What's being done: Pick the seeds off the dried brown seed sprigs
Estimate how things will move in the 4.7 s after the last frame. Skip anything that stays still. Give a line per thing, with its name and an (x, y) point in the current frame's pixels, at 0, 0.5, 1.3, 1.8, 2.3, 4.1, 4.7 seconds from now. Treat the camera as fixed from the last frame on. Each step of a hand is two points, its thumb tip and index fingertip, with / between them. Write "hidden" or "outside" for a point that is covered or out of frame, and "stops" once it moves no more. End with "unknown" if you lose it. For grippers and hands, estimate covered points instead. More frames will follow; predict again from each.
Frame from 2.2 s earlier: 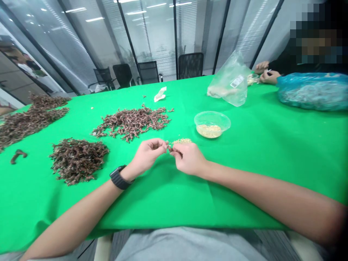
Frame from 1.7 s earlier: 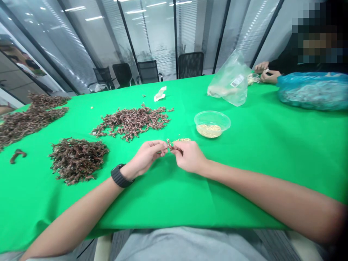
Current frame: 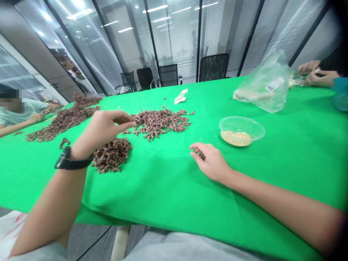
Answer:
dried brown seed sprig: (124, 121) (108, 123) (105, 131) (104, 133) (105, 131) (96, 140) hidden
left hand: (137, 126)/(132, 125) (115, 126)/(112, 124) (108, 132)/(105, 128) (108, 133)/(105, 133) (110, 129)/(106, 129) (98, 135)/(100, 140) (91, 127)/(91, 129)
right hand: (192, 154)/(189, 151) (194, 154)/(190, 151) (194, 154)/(189, 152) (194, 154)/(190, 152) (194, 154)/(190, 152) (197, 159)/(198, 154) (192, 154)/(193, 152)

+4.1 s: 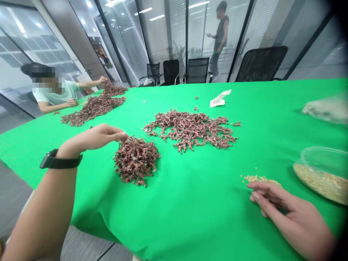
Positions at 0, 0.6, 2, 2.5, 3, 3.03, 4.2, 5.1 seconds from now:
dried brown seed sprig: hidden hidden (212, 159) (245, 175) (240, 177) (240, 177) (248, 183) (252, 180)
left hand: (126, 137)/(126, 140) (121, 127)/(120, 128) (219, 166)/(213, 166) (262, 188)/(248, 183) (262, 191)/(244, 178) (262, 191)/(245, 177) (258, 191)/(252, 186) (261, 189)/(252, 183)
right hand: (254, 199)/(250, 188) (252, 193)/(246, 185) (254, 181)/(255, 177) (259, 176)/(257, 181) (263, 176)/(258, 175) (264, 176)/(259, 175) (256, 187)/(252, 183) (262, 187)/(259, 189)

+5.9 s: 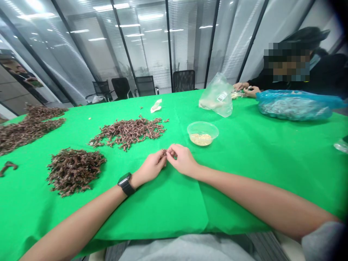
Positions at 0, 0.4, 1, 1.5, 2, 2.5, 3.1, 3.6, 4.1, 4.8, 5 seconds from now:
left hand: (168, 157)/(167, 161) (168, 157)/(169, 160) (169, 159)/(170, 161) (169, 160)/(169, 162) (166, 157)/(162, 166) (163, 152)/(166, 158) (166, 157)/(165, 149) (163, 153)/(163, 147) (163, 153)/(164, 149) (164, 149)/(162, 149) (165, 150)/(164, 149)
right hand: (169, 154)/(169, 157) (170, 156)/(171, 159) (170, 155)/(171, 158) (170, 155)/(170, 158) (169, 151)/(164, 145) (167, 150)/(168, 149) (168, 149)/(168, 150) (177, 145)/(175, 143) (176, 151)/(178, 152) (172, 148)/(173, 147) (170, 150)/(172, 147)

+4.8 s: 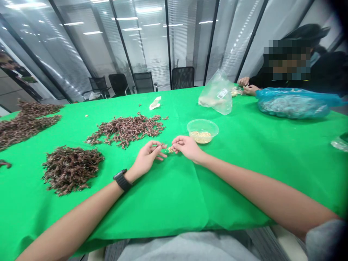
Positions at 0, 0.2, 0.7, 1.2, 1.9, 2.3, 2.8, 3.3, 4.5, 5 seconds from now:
dried brown seed sprig: (163, 146) (165, 147) (166, 148) (166, 147) (167, 149) (166, 149) (166, 149) (163, 147) (162, 148) (167, 153)
left hand: (164, 147)/(162, 147) (165, 148)/(163, 147) (166, 149)/(165, 148) (166, 148)/(164, 148) (165, 149)/(165, 149) (164, 148)/(164, 149) (164, 148)/(164, 147) (161, 147)/(162, 147) (160, 148)/(162, 149) (166, 157)/(170, 152)
right hand: (172, 146)/(173, 145) (170, 148)/(171, 144) (171, 147)/(173, 148) (172, 148)/(171, 150) (171, 151)/(170, 153) (170, 153)/(170, 155) (169, 153)/(170, 155) (169, 152)/(171, 155) (172, 150)/(172, 151) (169, 157)/(170, 156)

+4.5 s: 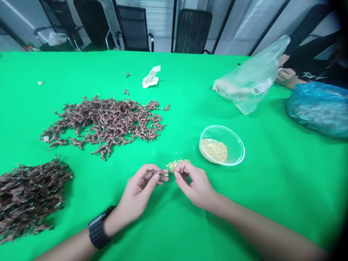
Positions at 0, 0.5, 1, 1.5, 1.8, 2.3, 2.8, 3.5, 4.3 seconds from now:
dried brown seed sprig: (161, 173) (169, 182) (168, 181) (168, 179) (167, 178) (166, 178) (168, 181) (166, 185) (167, 185)
left hand: (159, 175)/(161, 172) (169, 195)/(174, 184) (170, 195)/(173, 182) (169, 194)/(171, 181) (167, 190)/(169, 180) (166, 185)/(166, 177) (170, 193)/(167, 180) (170, 192)/(164, 181) (172, 194)/(167, 185)
right hand: (176, 175)/(176, 176) (170, 184)/(172, 183) (172, 181)/(171, 179) (172, 180)/(172, 179) (173, 179)/(173, 178) (173, 179)/(173, 178) (173, 178)/(174, 177) (170, 187)/(171, 188) (170, 188)/(171, 189)

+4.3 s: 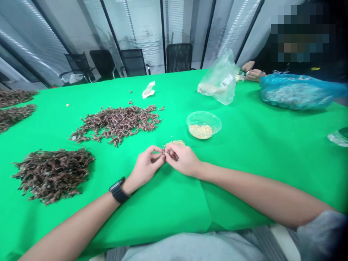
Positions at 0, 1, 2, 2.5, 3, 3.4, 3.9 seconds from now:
left hand: (167, 156)/(164, 155) (167, 155)/(168, 151) (166, 157)/(164, 149) (165, 155)/(164, 148) (165, 157)/(163, 150) (165, 156)/(164, 150) (164, 154)/(164, 147)
right hand: (167, 156)/(168, 157) (168, 153)/(169, 154) (167, 153)/(168, 155) (165, 151)/(168, 151) (166, 153)/(168, 156) (164, 150)/(168, 154) (164, 149)/(168, 152)

